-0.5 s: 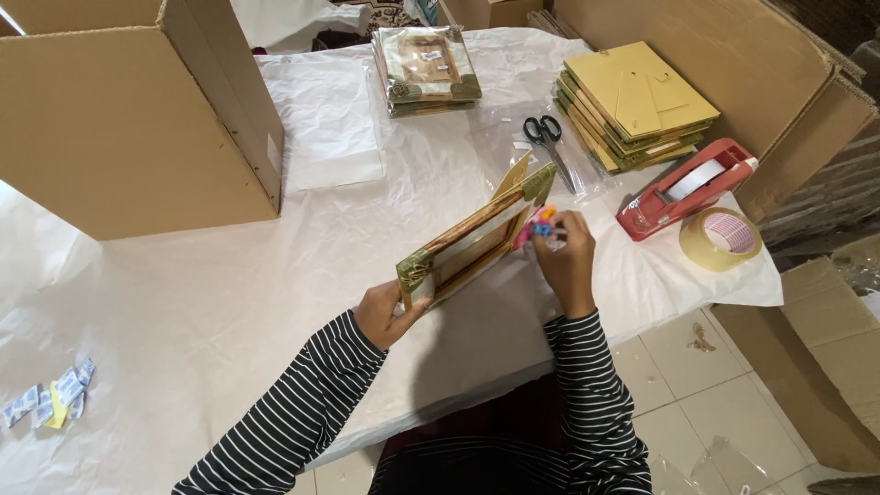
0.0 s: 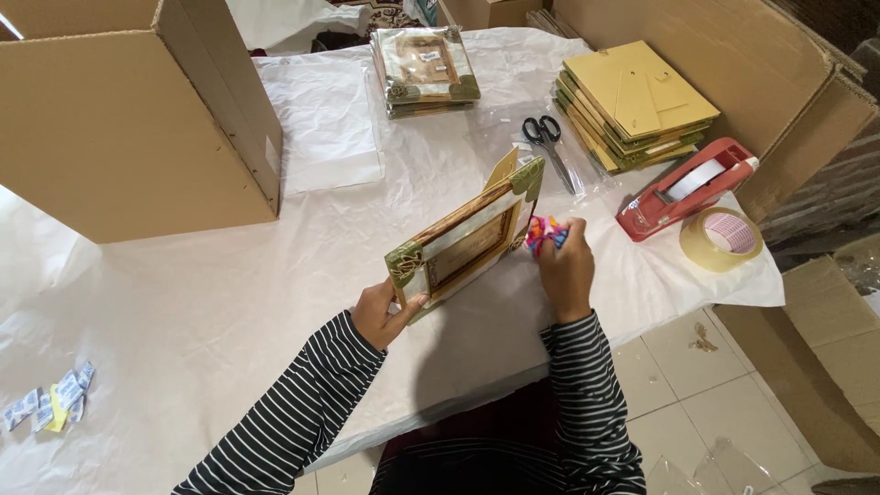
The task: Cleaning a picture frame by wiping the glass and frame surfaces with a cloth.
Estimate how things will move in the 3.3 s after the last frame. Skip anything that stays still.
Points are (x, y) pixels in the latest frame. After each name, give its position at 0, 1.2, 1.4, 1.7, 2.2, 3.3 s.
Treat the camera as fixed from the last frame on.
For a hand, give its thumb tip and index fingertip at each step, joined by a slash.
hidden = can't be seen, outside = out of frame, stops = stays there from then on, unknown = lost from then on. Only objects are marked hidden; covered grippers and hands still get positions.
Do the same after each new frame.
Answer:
wooden picture frame with green corners: (466, 241) (457, 245) (453, 245) (452, 248) stops
multicolored cloth: (545, 232) (553, 240) (570, 203) (538, 210) (518, 210) (484, 227)
left hand: (422, 301)/(418, 280) (401, 274)/(397, 246) (401, 274)/(396, 245) (402, 275)/(399, 251) (400, 283)/(394, 240) (399, 284)/(403, 254)
right hand: (550, 244)/(559, 231) (550, 241)/(552, 239) (569, 222)/(577, 217) (548, 208)/(549, 202) (529, 210)/(529, 204) (501, 230)/(496, 211)

